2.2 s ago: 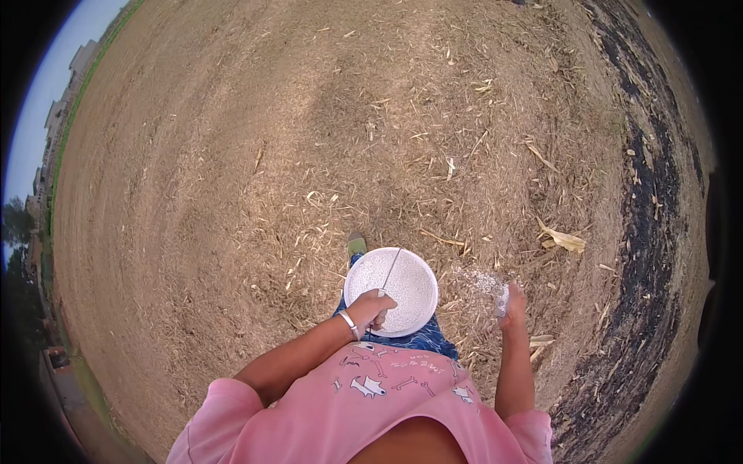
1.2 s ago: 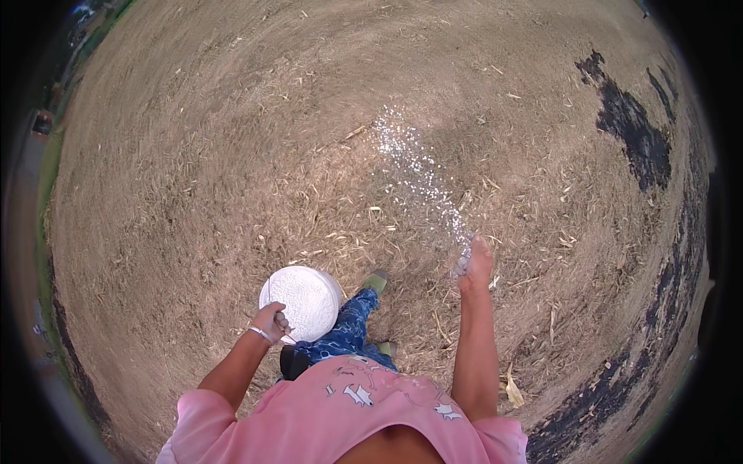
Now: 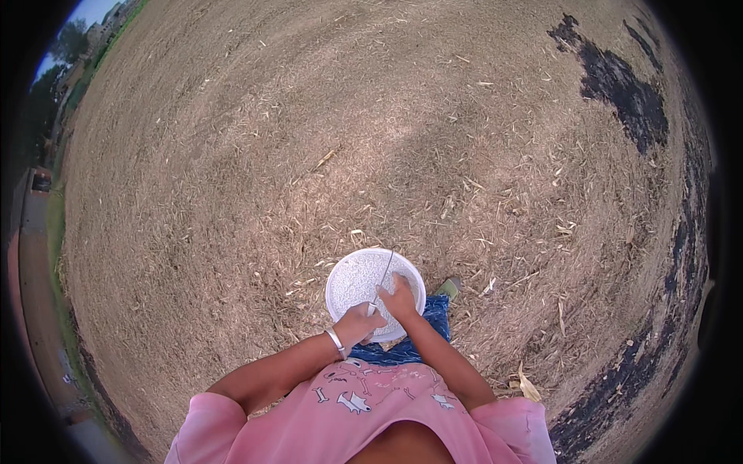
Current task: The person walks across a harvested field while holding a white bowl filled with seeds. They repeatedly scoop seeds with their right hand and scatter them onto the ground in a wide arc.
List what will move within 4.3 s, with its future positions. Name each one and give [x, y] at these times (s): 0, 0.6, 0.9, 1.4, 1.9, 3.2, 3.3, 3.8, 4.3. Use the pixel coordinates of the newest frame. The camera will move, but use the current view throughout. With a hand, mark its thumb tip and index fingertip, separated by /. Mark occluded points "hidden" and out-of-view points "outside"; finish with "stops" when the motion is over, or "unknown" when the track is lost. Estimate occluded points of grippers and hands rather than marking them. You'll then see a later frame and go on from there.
white bucket of seeds: [375, 293] [454, 289] [428, 292] [404, 307] [457, 283] [560, 243] [556, 233] [523, 188] [515, 163]
left hand: [387, 320]/[377, 319] [449, 311]/[441, 310] [427, 314]/[418, 315] [398, 320]/[390, 322] [446, 303]/[438, 302] [553, 250]/[549, 244] [546, 235]/[542, 230] [512, 181]/[507, 174] [506, 144]/[500, 139]
right hand: [379, 290]/[394, 274] [508, 296]/[499, 297] [567, 194]/[563, 193] [541, 278]/[538, 278] [578, 284]/[575, 282] [534, 249]/[523, 247] [555, 277]/[547, 272] [625, 316]/[622, 314] [550, 382]/[549, 377]

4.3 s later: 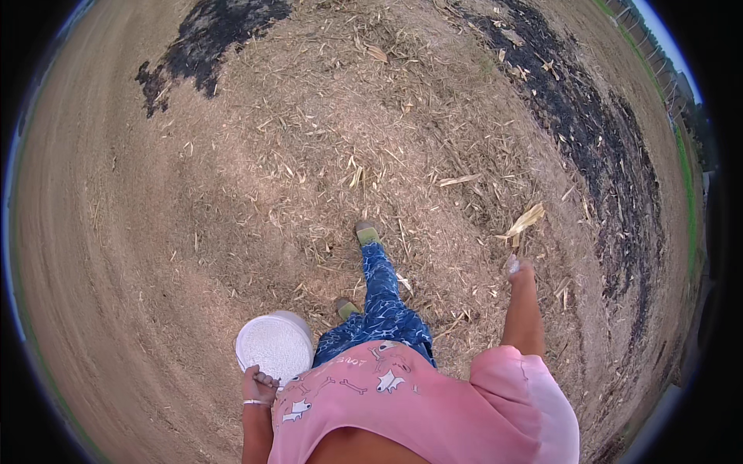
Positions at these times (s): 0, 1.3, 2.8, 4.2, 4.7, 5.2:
white bucket of seeds: [274, 349] [322, 223] [198, 269] [191, 250] [171, 161] [170, 81]
left hand: [258, 366]/[255, 376] [335, 242]/[326, 248] [208, 271]/[209, 279] [193, 256]/[193, 262] [180, 153]/[181, 158] [178, 72]/[178, 78]
right hand: [523, 253]/[518, 251] [342, 220]/[338, 216] [326, 77]/[324, 81] [217, 100]/[218, 104] [178, 135]/[180, 136] [198, 105]/[207, 112]

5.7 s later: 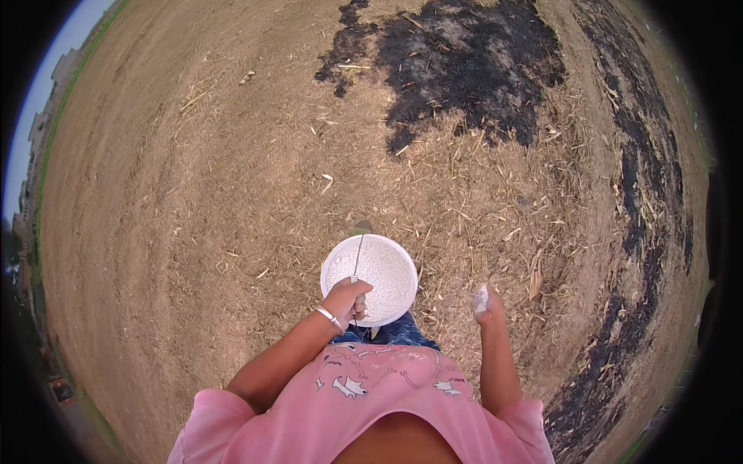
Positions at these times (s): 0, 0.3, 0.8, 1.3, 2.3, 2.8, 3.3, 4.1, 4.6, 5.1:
white bucket of seeds: [369, 280] [328, 254] [278, 243] [283, 226] [400, 146] [501, 134] [495, 124] [420, 62] [377, 55] [376, 38]
left hand: [368, 287]/[361, 290] [313, 269]/[305, 273] [255, 246]/[248, 254] [255, 227]/[250, 234] [383, 142]/[377, 141] [494, 143]/[488, 139] [488, 125]/[483, 123] [398, 58]/[390, 57] [362, 51]/[356, 52] [368, 39]/[362, 39]
right hand: [487, 273]/[480, 278] [510, 173]/[504, 177] [511, 212]/[507, 210] [509, 317]/[507, 316] [594, 176]/[591, 182] [456, 158]/[463, 160] [539, 204]/[533, 206] [554, 184]/[553, 181] [562, 40]/[560, 41] outside

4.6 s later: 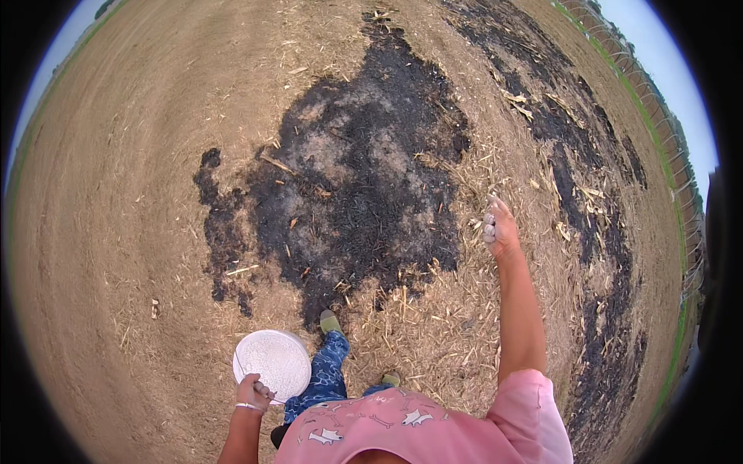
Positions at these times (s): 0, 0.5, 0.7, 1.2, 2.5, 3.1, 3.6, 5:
white bucket of seeds: [272, 365] [256, 343] [253, 326] [262, 256] [195, 303] [213, 308] [203, 293] [198, 95]
left hand: [257, 375]/[253, 382] [250, 353]/[246, 358] [254, 331]/[248, 334] [282, 264]/[279, 267] [192, 315]/[193, 320] [213, 326]/[214, 329] [206, 309]/[205, 313] [202, 99]/[196, 103]
right hand: [494, 207]/[489, 200] [390, 147]/[389, 142] [319, 225]/[317, 222] [288, 280]/[294, 271] [295, 126]/[293, 129] [208, 162]/[208, 165] [170, 132]/[169, 134] [220, 132]/[227, 138]

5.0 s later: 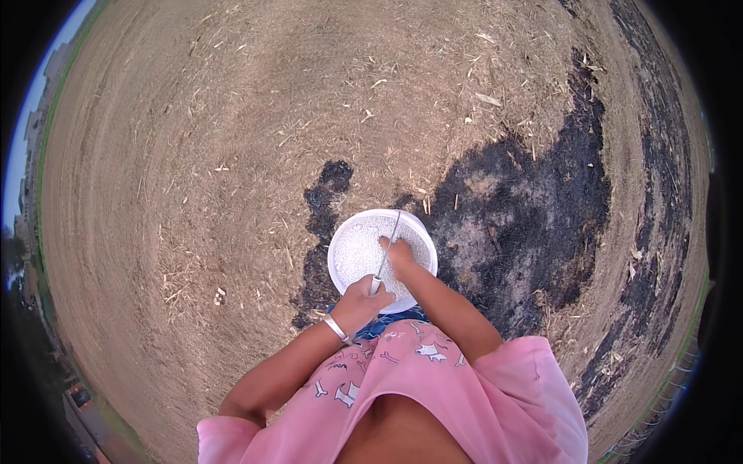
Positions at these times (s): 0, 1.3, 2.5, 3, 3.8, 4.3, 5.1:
white bucket of seeds: [382, 260] [278, 190] [312, 132] [431, 79] [468, 85] [375, 85] [356, 94]
left hand: [392, 295]/[379, 297] [269, 199]/[263, 206] [298, 137]/[294, 139] [426, 97]/[416, 96] [458, 90]/[451, 87] [350, 83]/[345, 85] [331, 96]/[328, 99]
right hand: [379, 240]/[383, 241] [477, 152]/[475, 152] [521, 51]/[512, 54] [416, 100]/[426, 104] [542, 136]/[538, 133] [580, 154]/[575, 152] [593, 147]/[589, 142]

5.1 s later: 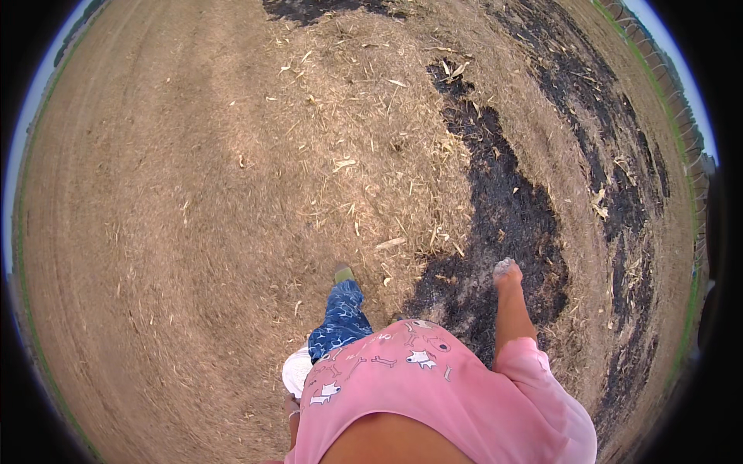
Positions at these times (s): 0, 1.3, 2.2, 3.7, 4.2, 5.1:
white bucket of seeds: [298, 371] [381, 169] [381, 147] [305, 217] [288, 116] [279, 97]
left hand: [288, 390]/[289, 397] [366, 187]/[358, 188] [361, 153]/[353, 155] [295, 237]/[297, 242] [297, 124]/[292, 130] [289, 96]/[289, 102]
right hand: [514, 257]/[509, 255] [344, 186]/[351, 187] [529, 165]/[526, 164] [406, 2]/[403, 9] [310, 122]/[310, 123] [336, 51]/[333, 60]

